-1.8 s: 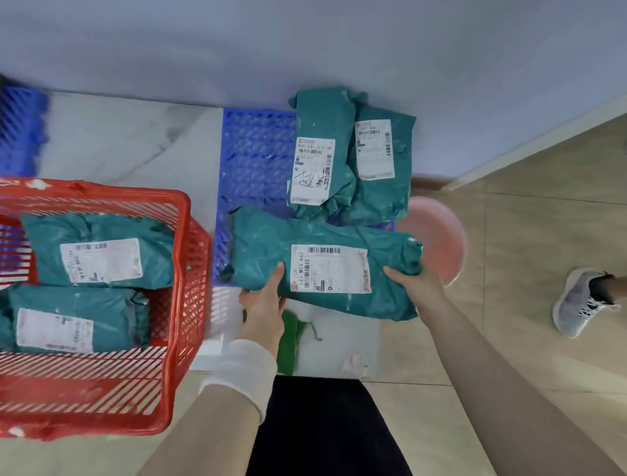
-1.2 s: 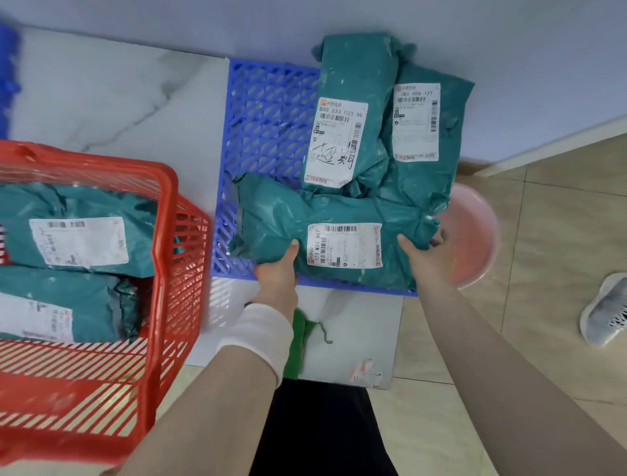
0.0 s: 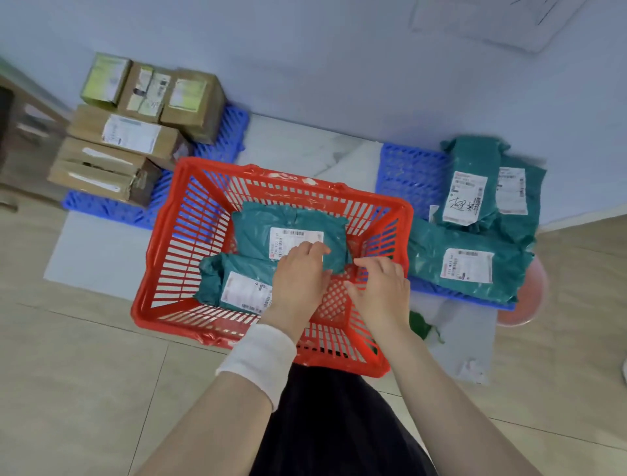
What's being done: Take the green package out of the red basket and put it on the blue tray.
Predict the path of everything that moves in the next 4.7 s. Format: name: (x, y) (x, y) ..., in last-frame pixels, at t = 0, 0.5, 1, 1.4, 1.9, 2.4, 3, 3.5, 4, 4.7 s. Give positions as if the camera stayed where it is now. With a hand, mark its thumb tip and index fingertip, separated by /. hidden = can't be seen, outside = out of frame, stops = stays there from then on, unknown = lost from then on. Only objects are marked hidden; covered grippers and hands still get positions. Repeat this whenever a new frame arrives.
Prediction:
wide green package (label 730): (291, 237) (291, 237) (291, 237) (295, 239) (356, 236) (473, 244) (515, 222) (507, 193) (511, 190) (519, 193)
left hand: (327, 264)/(326, 242) (260, 254)/(246, 232) (265, 230)/(248, 224) (257, 216)/(246, 207) (353, 207)/(340, 183) (452, 265)/(410, 222) (516, 229)/(497, 223) (514, 198)/(492, 193) (514, 210)/(495, 196) (419, 242)/(419, 223)
right hand: (347, 277)/(356, 257) (306, 259)/(331, 245) (321, 237)/(337, 243) (324, 248)/(334, 247) (375, 261)/(385, 254) (502, 259)/(502, 258) (552, 226)/(547, 229) (534, 196)/(533, 199) (535, 212)/(558, 210) (435, 251)/(452, 229)

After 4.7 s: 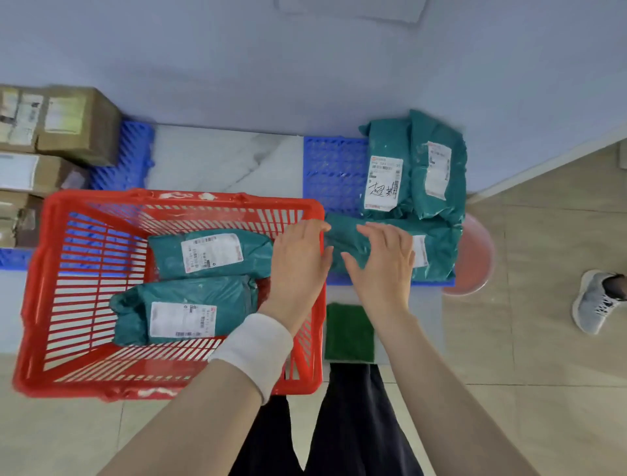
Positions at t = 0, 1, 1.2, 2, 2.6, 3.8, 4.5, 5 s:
thick green package (label 441): (184, 310) (184, 310) (184, 310) (171, 296) (296, 261) (417, 169) (344, 154) (341, 161)
left hand: (325, 246)/(323, 226) (160, 318)/(156, 278) (174, 310)/(173, 274) (155, 297)/(148, 277) (279, 275)/(273, 269) (395, 195)/(390, 194) (329, 181)/(329, 194) (327, 186)/(320, 200)
right hand: (344, 252)/(359, 226) (191, 329)/(212, 285) (204, 308)/(217, 265) (198, 300)/(255, 266) (306, 284)/(322, 274) (427, 199)/(428, 200) (348, 176)/(370, 172) (357, 178)/(365, 179)

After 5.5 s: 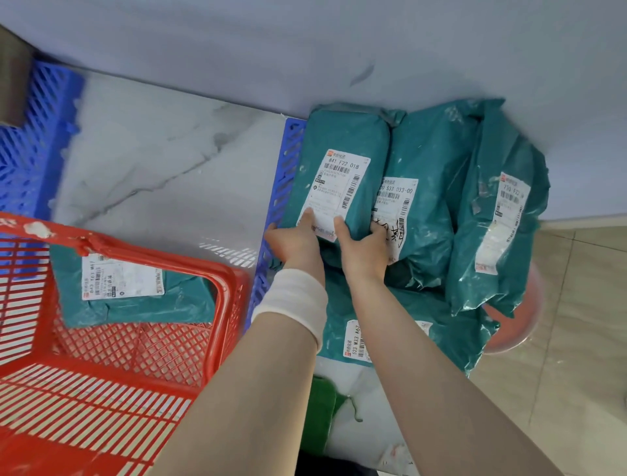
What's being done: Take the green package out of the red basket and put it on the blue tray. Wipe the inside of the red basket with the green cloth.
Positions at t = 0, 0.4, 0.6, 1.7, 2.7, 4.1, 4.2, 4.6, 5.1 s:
thick green package (label 441): (338, 179) (325, 172) stops
flat green package (label 843): (129, 289) (129, 289) (129, 289) (129, 289) (22, 345) (411, 184) (409, 172) (408, 176) (403, 180)
left hand: (312, 210)/(286, 222) (323, 240)/(297, 218) (306, 291)/(298, 251) (23, 343)/(26, 311) outside (370, 205)/(347, 196) (369, 189)/(350, 181) (363, 194)/(340, 181) (334, 423)/(317, 394)
right hand: (340, 216)/(367, 222) (360, 253)/(379, 247) (342, 299)/(366, 276) (89, 361)/(157, 333) (75, 362)/(84, 356) (425, 213)/(435, 220) (422, 196)/(436, 210) (421, 208)/(454, 205) (383, 443)/(412, 427)

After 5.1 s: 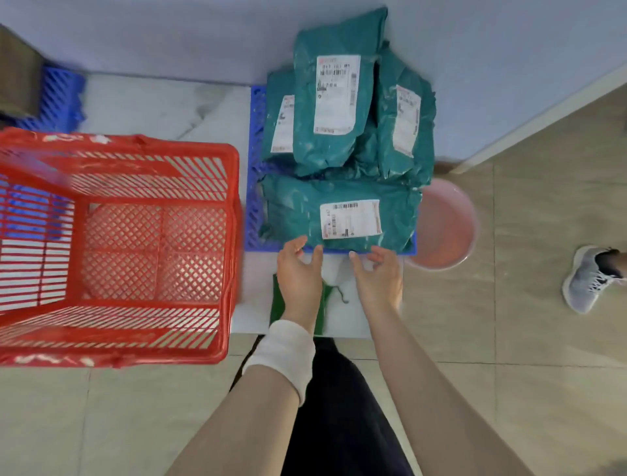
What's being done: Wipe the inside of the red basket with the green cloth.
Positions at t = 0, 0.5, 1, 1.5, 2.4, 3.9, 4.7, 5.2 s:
green cloth: (299, 306) (299, 306) (302, 308) (307, 401) (82, 205) (58, 116) (86, 147) (114, 153)
left hand: (318, 245)/(305, 238) (285, 336)/(270, 324) (291, 301)/(288, 302) (266, 379)/(268, 383) outside/(5, 181) (1, 104)/(12, 107) outside/(13, 108) outside/(12, 107)
right hand: (352, 252)/(371, 248) (320, 341)/(341, 333) (308, 306)/(310, 312) (333, 391)/(326, 376) (88, 187)/(92, 172) (55, 80)/(55, 115) (73, 147)/(80, 127) (109, 154)/(121, 130)

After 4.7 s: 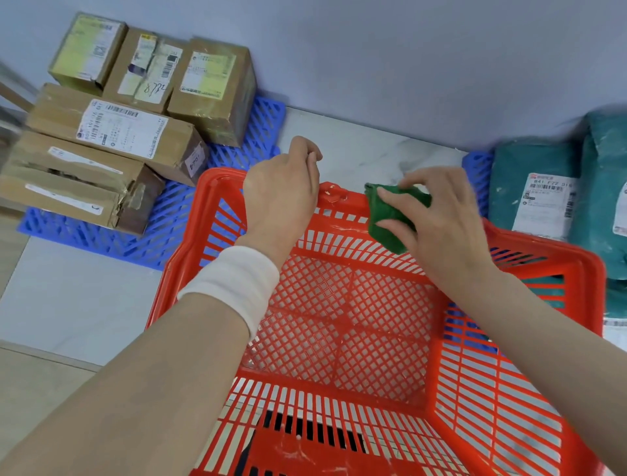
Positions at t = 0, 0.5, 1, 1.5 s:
green cloth: (394, 216) (409, 225) (432, 198) (404, 204)
left hand: (309, 150)/(305, 153) (302, 153)/(303, 151) (311, 154)/(304, 160) (345, 176)/(313, 182)
right hand: (382, 215)/(392, 191) (412, 227)/(429, 201) (425, 156)/(440, 188) (410, 169)/(419, 183)

